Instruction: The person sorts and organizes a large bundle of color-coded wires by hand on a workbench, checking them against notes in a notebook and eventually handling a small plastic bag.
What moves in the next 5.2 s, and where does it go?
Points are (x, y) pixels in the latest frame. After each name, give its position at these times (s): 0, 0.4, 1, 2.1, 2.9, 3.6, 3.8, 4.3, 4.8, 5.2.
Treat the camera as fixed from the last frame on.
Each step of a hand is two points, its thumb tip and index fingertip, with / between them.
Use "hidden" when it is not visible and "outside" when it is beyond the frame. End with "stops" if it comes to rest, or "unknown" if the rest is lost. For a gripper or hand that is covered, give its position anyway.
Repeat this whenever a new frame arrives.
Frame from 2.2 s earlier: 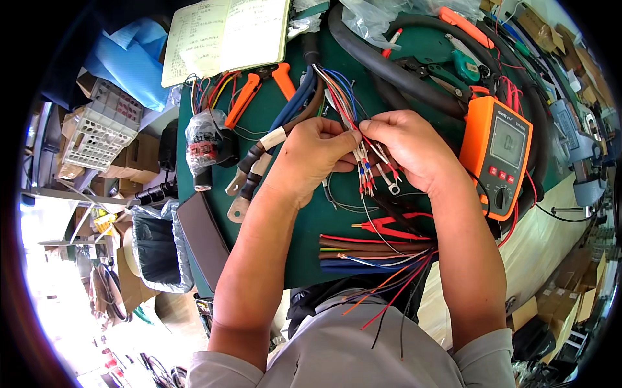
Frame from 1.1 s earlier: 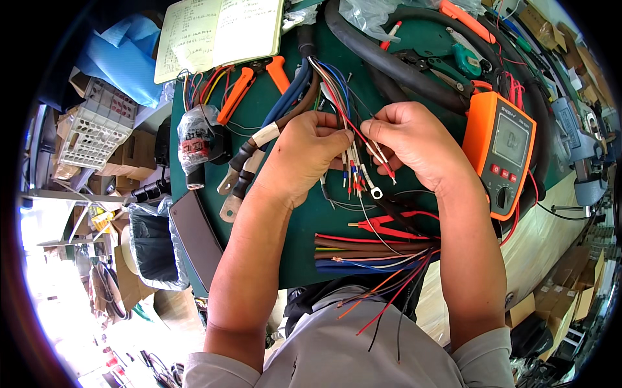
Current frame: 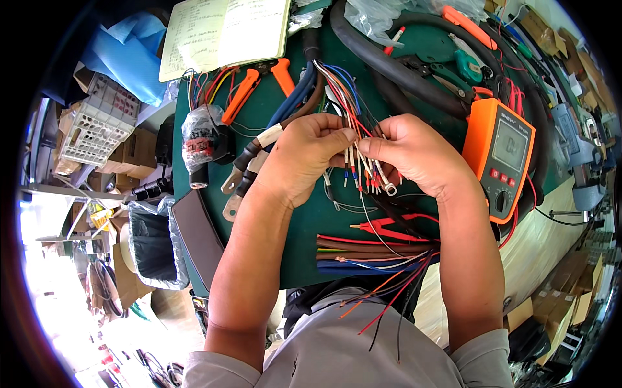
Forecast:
bundle of color-coded wires with terminals: (355, 128) (356, 129) (358, 127) (350, 119) (360, 92) (364, 103) (363, 99) (358, 99) stops
left hand: (355, 131)/(358, 131) (357, 133)/(358, 129) (358, 134)/(354, 131) (342, 128)/(345, 130) (241, 108)/(237, 108) (324, 114)/(317, 94) (319, 116)/(314, 108) (268, 105)/(267, 103) (285, 95)/(280, 97) (305, 91)/(296, 87)
right hand: (361, 142)/(368, 158) (364, 140)/(371, 156) (367, 141)/(367, 150) (355, 143)/(360, 142) (370, 109)/(373, 119) (376, 117)/(370, 122) (377, 118)/(371, 120) (367, 122)/(365, 128) stops

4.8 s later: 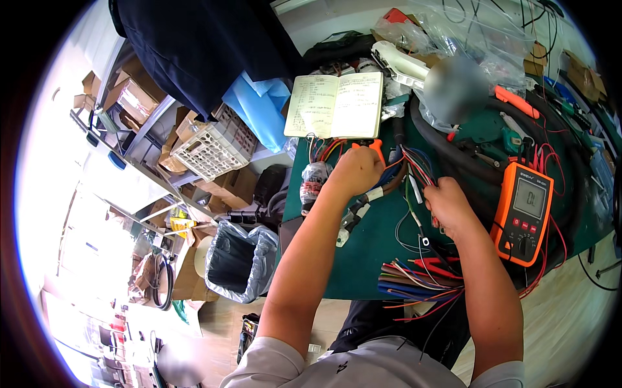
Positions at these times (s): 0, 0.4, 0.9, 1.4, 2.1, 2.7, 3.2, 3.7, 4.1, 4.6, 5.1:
left hand: (376, 166)/(373, 167) (390, 165)/(384, 161) (424, 180)/(421, 182) (418, 183)/(414, 186) (419, 183)/(428, 197) (421, 190)/(426, 196) (419, 187)/(424, 198) (417, 195)/(423, 197) (388, 182)/(386, 183) (371, 179)/(368, 178) (402, 181)/(399, 172)
right hand: (427, 190)/(428, 199) (427, 190)/(427, 198) (426, 187)/(426, 198) (425, 187)/(428, 197) (426, 189)/(424, 200) (429, 191)/(425, 201) (432, 189)/(428, 202) (435, 182)/(431, 198) (434, 182)/(430, 197) (440, 177)/(437, 193) (432, 183)/(428, 199)

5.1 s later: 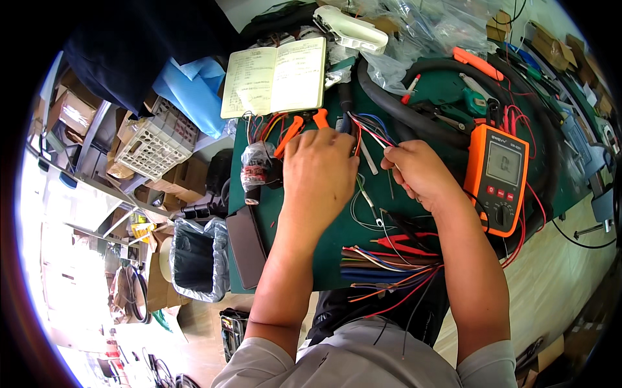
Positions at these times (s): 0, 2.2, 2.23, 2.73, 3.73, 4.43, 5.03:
bundle of color-coded wires with terminals: (377, 138) (380, 154) stops
left hand: (353, 153)/(349, 143) (380, 152)/(390, 164) stops

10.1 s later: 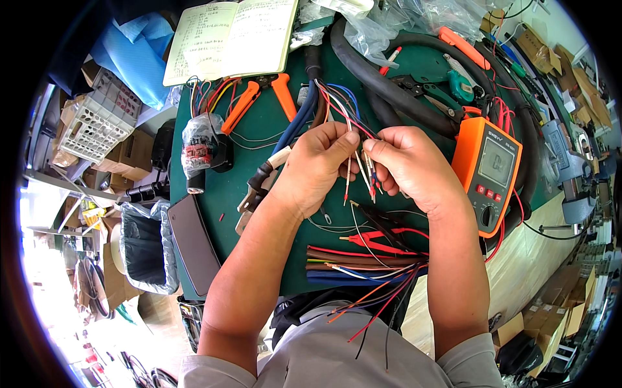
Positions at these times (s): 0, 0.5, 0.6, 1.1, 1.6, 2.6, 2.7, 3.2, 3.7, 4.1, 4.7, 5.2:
bundle of color-coded wires with terminals: (358, 131) (358, 133) (360, 133) (355, 133) (343, 132) (350, 128) stops
left hand: (356, 130)/(361, 145) (358, 133)/(362, 145) (360, 133)/(364, 144) (363, 141)/(364, 147) stops
right hand: (366, 142)/(374, 163) (366, 144)/(373, 167) (366, 145)/(373, 167) (367, 154)/(375, 169) (362, 152)/(371, 161) stops

